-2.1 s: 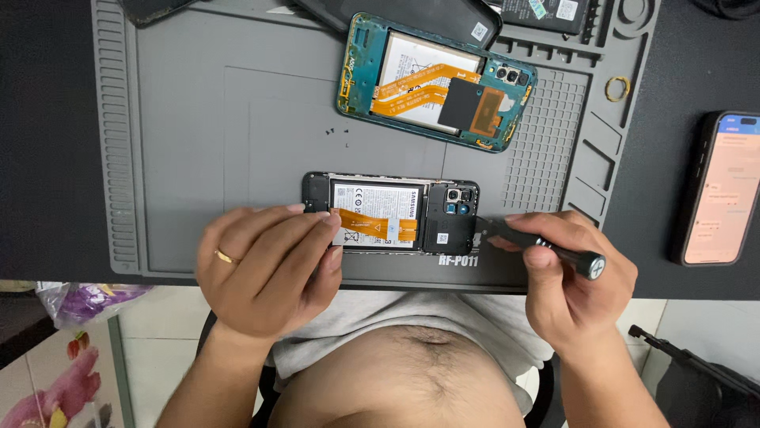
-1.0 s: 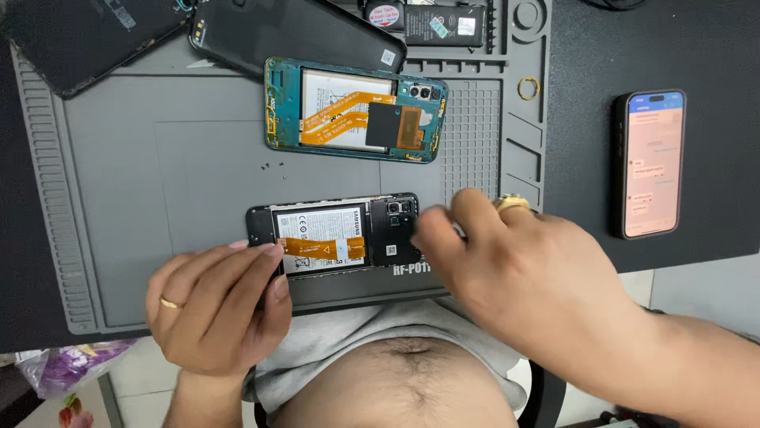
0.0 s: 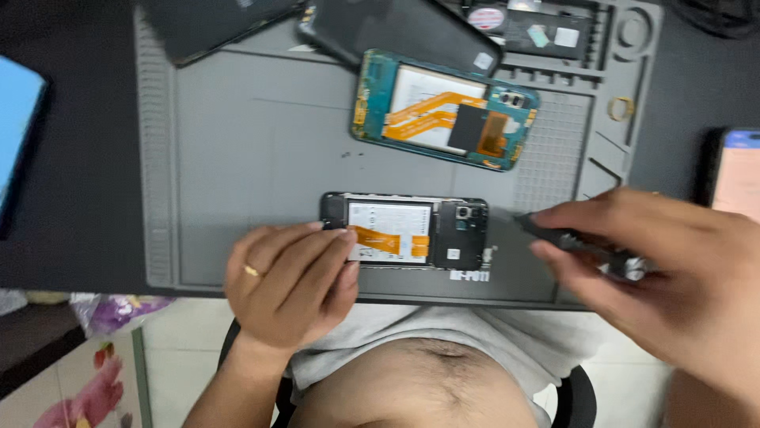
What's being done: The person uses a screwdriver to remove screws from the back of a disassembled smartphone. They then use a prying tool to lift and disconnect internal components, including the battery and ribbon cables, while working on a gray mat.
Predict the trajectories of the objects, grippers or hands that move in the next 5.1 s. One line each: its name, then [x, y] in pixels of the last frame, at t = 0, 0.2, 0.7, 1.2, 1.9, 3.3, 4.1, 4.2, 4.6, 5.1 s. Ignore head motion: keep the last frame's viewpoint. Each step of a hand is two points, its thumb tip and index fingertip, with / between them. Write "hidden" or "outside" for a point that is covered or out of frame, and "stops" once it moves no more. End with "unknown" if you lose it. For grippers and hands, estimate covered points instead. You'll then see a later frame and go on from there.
gray precision screwdriver: [576, 244] [552, 182] [426, 179] [450, 223] [436, 243] [427, 231] [407, 226] [404, 226] [378, 251] hidden
left hand: [348, 267]/[352, 240] [348, 265]/[353, 238] [342, 265]/[345, 241] [363, 248]/[334, 230] [334, 241]/[334, 248] [348, 260]/[321, 243] [209, 259]/[237, 233] [206, 260]/[236, 235] [260, 259]/[262, 237] [337, 275]/[317, 261]
right hand: [539, 246]/[537, 223] [515, 189]/[530, 166] [411, 178]/[409, 163] [437, 238]/[444, 209] [425, 259]/[435, 226] [414, 248]/[424, 213] [391, 230]/[400, 206] [388, 230]/[395, 205] [354, 246]/[356, 234] [377, 240]/[360, 263]

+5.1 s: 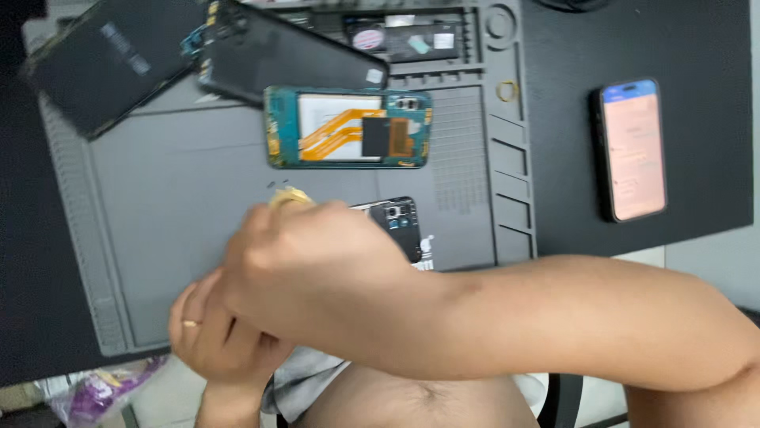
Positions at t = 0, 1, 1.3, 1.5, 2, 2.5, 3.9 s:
gray precision screwdriver: hidden hidden hidden hidden [365, 200] [345, 184] [453, 257]
left hand: [282, 297]/[261, 289] [297, 298]/[268, 269] [273, 305]/[268, 280] [264, 299]/[262, 277] [257, 305]/[256, 270] [258, 305]/[256, 269] [377, 294]/[368, 279]
right hand: [300, 254]/[287, 279] [296, 258]/[291, 289] [301, 249]/[297, 276] [320, 244]/[307, 266] [329, 202]/[341, 180] [330, 184]/[335, 170] [424, 261]/[433, 242]

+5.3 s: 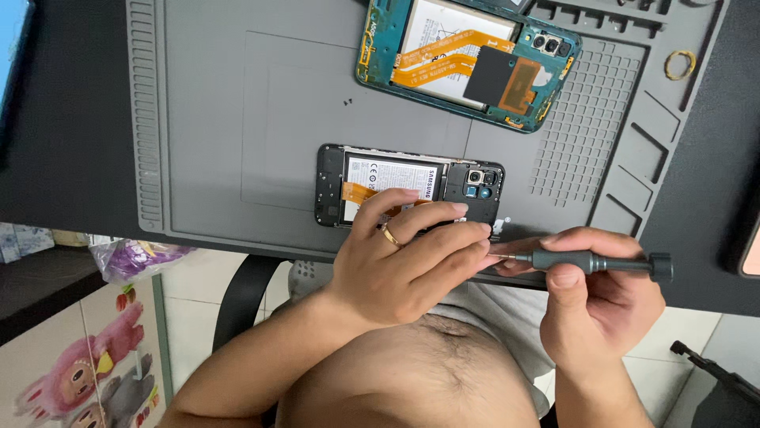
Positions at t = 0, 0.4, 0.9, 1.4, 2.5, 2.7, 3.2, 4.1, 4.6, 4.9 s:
gray precision screwdriver: [584, 262] [584, 261] [557, 265] [508, 244] [526, 242] [532, 246] [422, 94] [580, 242] [624, 282] [633, 291]
left hand: [495, 251]/[479, 250] [481, 275]/[455, 226] [343, 209]/[340, 185] [330, 209]/[334, 188] [336, 209]/[335, 194] [379, 244]/[370, 241] [407, 269]/[413, 230] [443, 271]/[419, 230] [508, 285]/[506, 281] [504, 283]/[504, 281]
right hand: [561, 269]/[554, 246] [556, 258]/[560, 240] [524, 257]/[534, 237] [509, 257]/[530, 259] [509, 237]/[572, 263] [521, 245]/[534, 235] [400, 94]/[409, 81] [592, 259]/[576, 223] [630, 306]/[602, 265] [635, 317]/[611, 271]

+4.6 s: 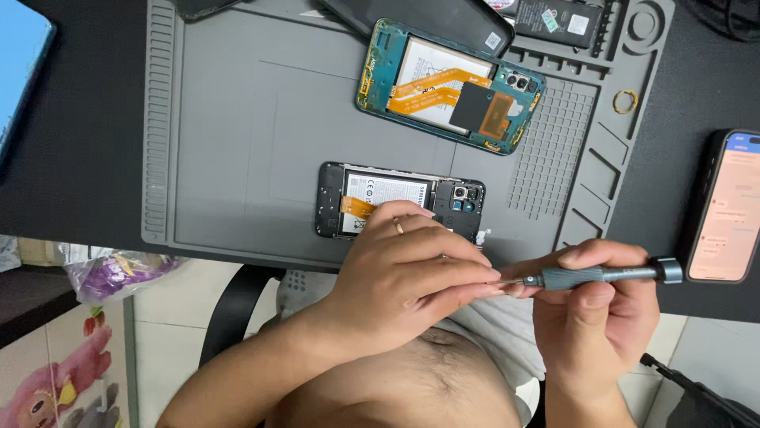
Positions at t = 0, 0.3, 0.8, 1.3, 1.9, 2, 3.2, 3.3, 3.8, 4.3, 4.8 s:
gray precision screwdriver: [591, 276] [599, 283] [599, 299] [593, 302] [597, 314] [604, 315] [569, 315] [565, 313] [552, 288] [535, 286] [520, 275]
left hand: [495, 281]/[493, 277] [491, 280]/[491, 277] [491, 276]/[491, 276] [491, 277]/[487, 273] [494, 278]/[484, 277] [494, 282]/[485, 279] [475, 269]/[469, 273] [477, 270]/[470, 271] [374, 221]/[378, 227] [308, 199]/[311, 201] [300, 219]/[296, 215]
right hand: [597, 295]/[573, 263] [601, 304]/[580, 268] [595, 320]/[578, 285] [585, 321]/[572, 285] [583, 329]/[579, 294] [594, 336]/[588, 299] [552, 329]/[552, 295] [548, 325]/[547, 293] [537, 295]/[541, 272] [511, 280]/[519, 264] [494, 271]/[526, 285]

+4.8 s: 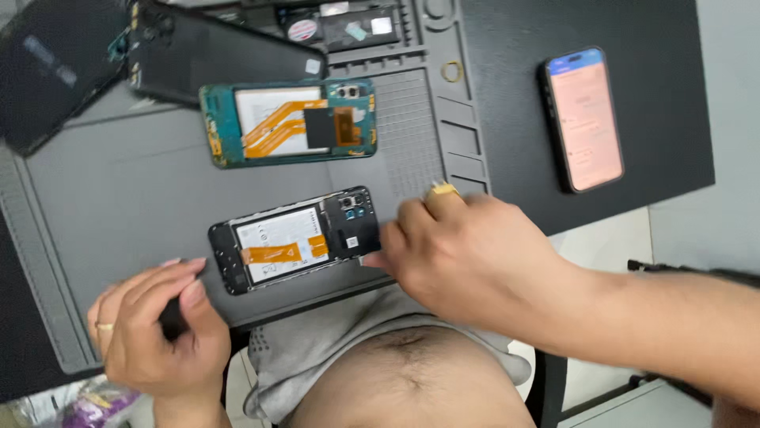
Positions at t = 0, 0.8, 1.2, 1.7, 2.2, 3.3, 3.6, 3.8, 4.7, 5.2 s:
gray precision screwdriver: [413, 248] [387, 243] [425, 266] [383, 269] [380, 272] [433, 256] [410, 266] [395, 278] hidden hidden
left hand: [185, 286]/[188, 283] [309, 269]/[307, 272] [292, 269]/[295, 270] [301, 264]/[286, 275] [298, 266]/[287, 273] [298, 280]/[292, 270] [295, 277]/[293, 265] [293, 278]/[296, 261] [301, 269]/[293, 247] [296, 256]/[276, 231]
right hand: [385, 254]/[417, 255] [414, 261]/[399, 244] [395, 282]/[404, 256] [363, 290]/[377, 258] [356, 289]/[369, 258] [417, 268]/[424, 245] [387, 275]/[394, 253] [370, 280]/[366, 260] [351, 270]/[377, 290] [363, 276]/[390, 273]

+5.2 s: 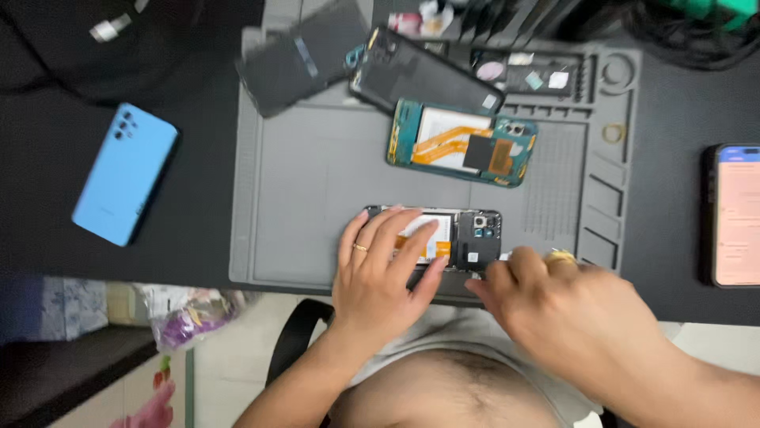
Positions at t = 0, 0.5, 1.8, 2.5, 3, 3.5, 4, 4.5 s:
gray precision screwdriver: hidden hidden [640, 248] [624, 235] [538, 218] [516, 216] hidden hidden
opened black smartphone with exposed battery: [432, 238] [442, 236] [405, 223] [415, 233] stops
left hand: [440, 253]/[433, 227] [456, 267]/[463, 210] [382, 248]/[345, 202] [455, 282]/[436, 250] [482, 271]/[470, 240] [478, 269]/[472, 240] [463, 273]/[457, 261] [463, 276]/[456, 260]
right hand: [488, 290]/[516, 295] [495, 285]/[512, 274] [655, 262]/[656, 247] [628, 245]/[633, 227] [517, 220]/[526, 208] [490, 217]/[497, 201] [496, 211]/[492, 237] [494, 231]/[486, 241]

